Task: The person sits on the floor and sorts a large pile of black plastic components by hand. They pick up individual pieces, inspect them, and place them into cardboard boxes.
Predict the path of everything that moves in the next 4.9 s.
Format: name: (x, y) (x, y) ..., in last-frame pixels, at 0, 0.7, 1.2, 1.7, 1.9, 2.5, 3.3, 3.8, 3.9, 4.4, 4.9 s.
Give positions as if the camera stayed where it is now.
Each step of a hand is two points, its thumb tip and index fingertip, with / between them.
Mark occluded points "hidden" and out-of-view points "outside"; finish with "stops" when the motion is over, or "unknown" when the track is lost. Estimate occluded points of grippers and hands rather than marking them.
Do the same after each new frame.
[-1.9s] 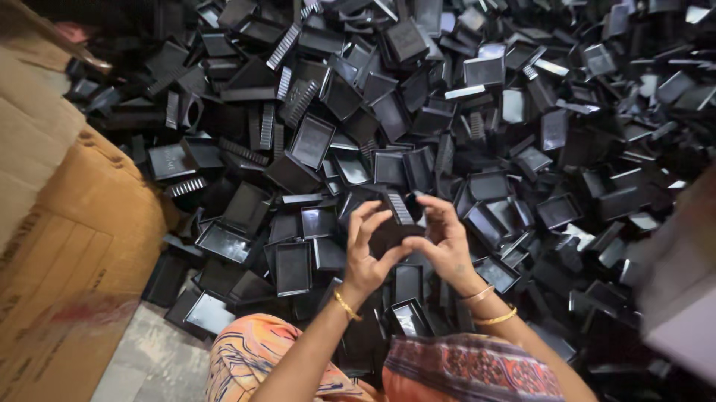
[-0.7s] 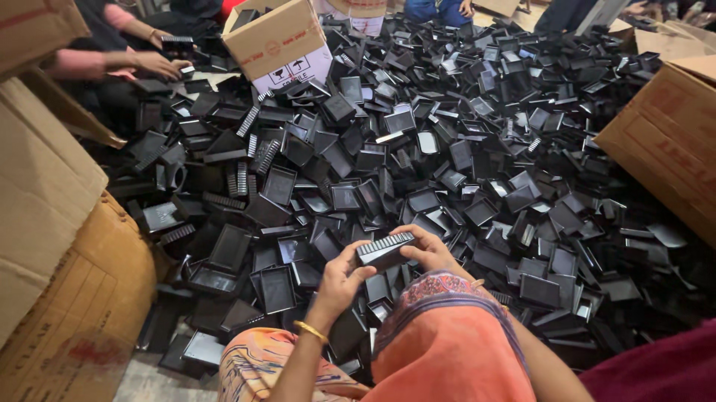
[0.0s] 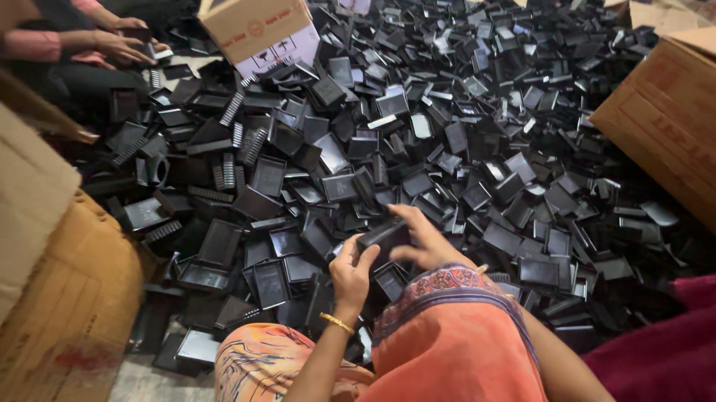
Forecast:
black plastic case with ribbed edge: (383, 238) (358, 251) (361, 253) (368, 237) (360, 237) (344, 239) (329, 250) (324, 249) (316, 245) (445, 112) (445, 112)
open cardboard box with red tape: hidden hidden hidden hidden hidden outside outside (467, 115) (460, 121) (475, 124) (471, 125)
left hand: (375, 248)/(369, 238) (368, 278)/(345, 235) (364, 270)/(347, 232) (379, 262)/(355, 226) (361, 252)/(351, 237) (341, 257)/(330, 242) (328, 263)/(316, 252) (322, 265)/(308, 252) (316, 264)/(302, 251) (402, 154)/(397, 111) (291, 264)/(285, 258)
right hand: (393, 262)/(390, 216) (372, 262)/(364, 227) (369, 259)/(359, 220) (375, 227)/(368, 219) (376, 231)/(370, 216) (381, 239)/(382, 221) (453, 225)/(462, 211) (444, 185)/(444, 122) (423, 188)/(427, 156) (448, 192)/(462, 182) (414, 228)/(421, 209)

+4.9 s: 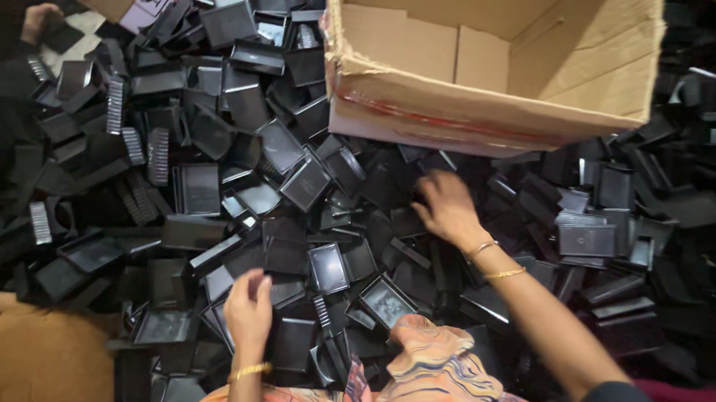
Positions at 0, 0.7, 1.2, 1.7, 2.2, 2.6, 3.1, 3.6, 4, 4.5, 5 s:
black plastic case with ribbed edge: hidden (450, 218) (428, 232) (401, 248) (374, 259) (380, 255) (384, 267) (346, 277) (347, 259) (409, 62) (409, 62)
left hand: (268, 280)/(260, 273) (288, 190)/(282, 169) (304, 197)/(290, 164) (347, 235)/(316, 197) (387, 295)/(351, 237) (376, 284)/(342, 239) (383, 306)/(367, 249) (339, 288)/(335, 256) (332, 263)/(329, 240) (403, 119)/(432, 80) (485, 250)/(501, 172)
right hand: (416, 207)/(421, 181) (437, 230)/(463, 195) (426, 244)/(445, 208) (415, 257)/(437, 201) (388, 276)/(390, 219) (387, 274)/(392, 229) (393, 289)/(391, 240) (383, 272)/(374, 235) (395, 269)/(396, 237) (508, 203)/(557, 165) (500, 216)/(510, 189)

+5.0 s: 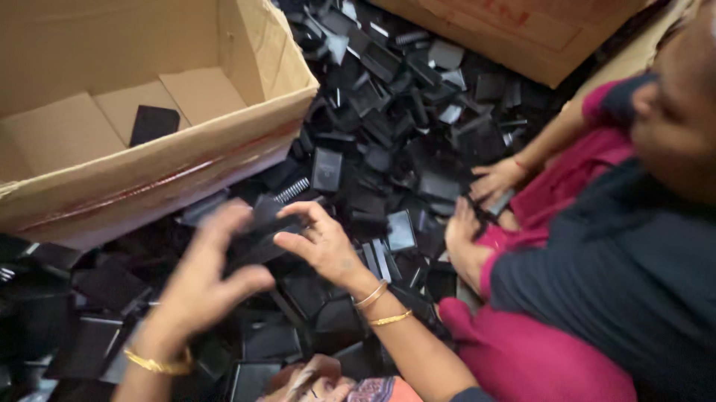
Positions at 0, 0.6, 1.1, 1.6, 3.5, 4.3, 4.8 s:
left hand: (270, 280)/(245, 210) outside (250, 384)/(199, 373) unknown
right hand: (274, 242)/(280, 211) outside/(454, 354) (341, 340)/(364, 295) (246, 231)/(254, 187) (345, 374)/(333, 335) (303, 212)/(292, 189) (347, 350)/(330, 336)

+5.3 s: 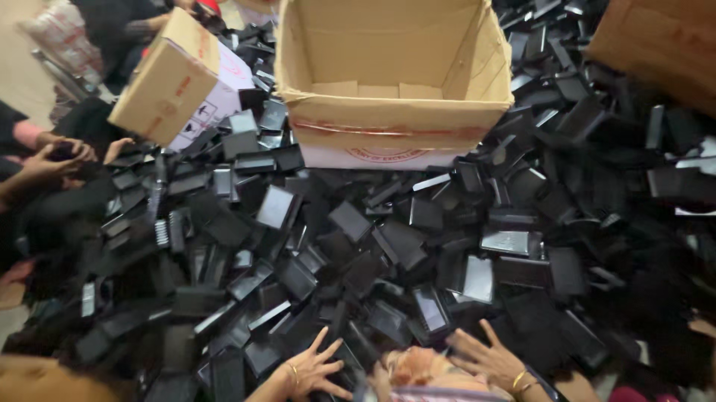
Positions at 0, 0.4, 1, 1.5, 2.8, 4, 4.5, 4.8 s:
left hand: (312, 400)/(352, 395) (340, 301)/(360, 289) (316, 230)/(319, 208) outside outside (385, 171)/(380, 182) outside (203, 396)/outside
right hand: (463, 371)/(443, 350) (482, 335)/(458, 309) (448, 221)/(450, 198) (415, 372)/(394, 365) (385, 353)/(367, 355) (402, 321)/(380, 315) (404, 241)/(389, 228) (378, 382)/(352, 390)

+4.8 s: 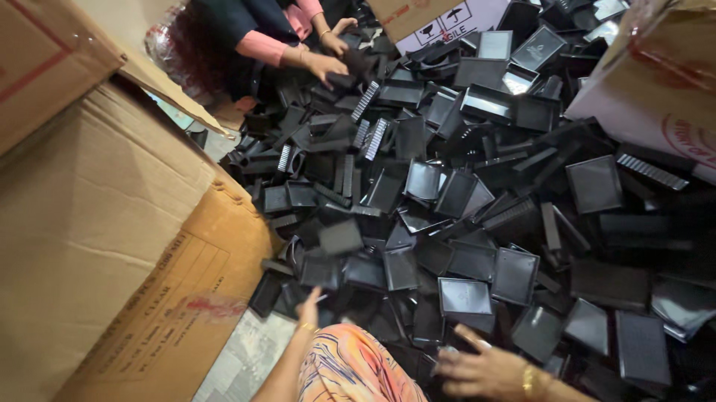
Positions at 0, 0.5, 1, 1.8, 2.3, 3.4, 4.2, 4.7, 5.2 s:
black plastic case with ribbed edge: hidden hidden hidden (614, 325) outside (688, 355) hidden hidden hidden
black plastic case with ribbed edge: hidden hidden hidden hidden hidden hidden (664, 318) (686, 331) (659, 325)
left hand: (322, 282)/(325, 288) (462, 251)/(452, 264) (600, 215)/(580, 192) (617, 361)/(607, 298) (618, 301)/(611, 255) outside/(694, 351) (678, 221)/outside (574, 249)/(612, 226) (606, 351)/(658, 312)
right hand: (475, 392)/(447, 378) (513, 328)/(500, 318) (673, 330)/(664, 312) (641, 339)/(658, 301) outside outside (663, 358)/(665, 313) (665, 361)/outside (628, 368)/(683, 304)

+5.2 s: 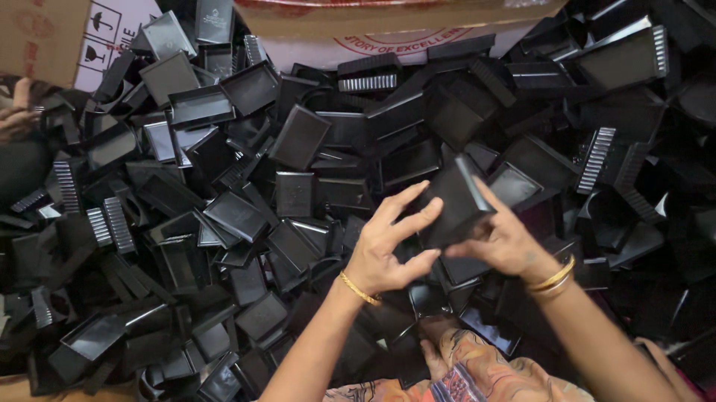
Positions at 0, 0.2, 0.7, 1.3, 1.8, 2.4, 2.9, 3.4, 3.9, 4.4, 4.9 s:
black plastic case with ribbed edge: (453, 203) (447, 209) (444, 209) (477, 39) hidden hidden hidden hidden hidden hidden hidden
black plastic case with ribbed edge: hidden hidden hidden hidden (511, 215) (472, 205) (524, 203) (481, 227) (476, 232) (538, 134) hidden
left hand: (432, 256)/(437, 204) (421, 260)/(433, 210) (423, 264)/(434, 213) (398, 96)/(424, 59) (392, 148)/(385, 104) (451, 217)/(455, 179) (461, 268)/(455, 228) (476, 277)/(460, 220) (479, 285)/(463, 219) (438, 172)/(479, 128) (549, 205)/(572, 192)
right hand: (460, 248)/(463, 168) (471, 247)/(478, 158) (465, 243)/(471, 167) (457, 196)/(480, 149) (500, 250)/(490, 188) (472, 245)/(488, 172) (529, 223)/(565, 136) (510, 263)/(511, 154) (487, 233)/(495, 164) (534, 185)/(561, 150) (625, 171)/(648, 157)

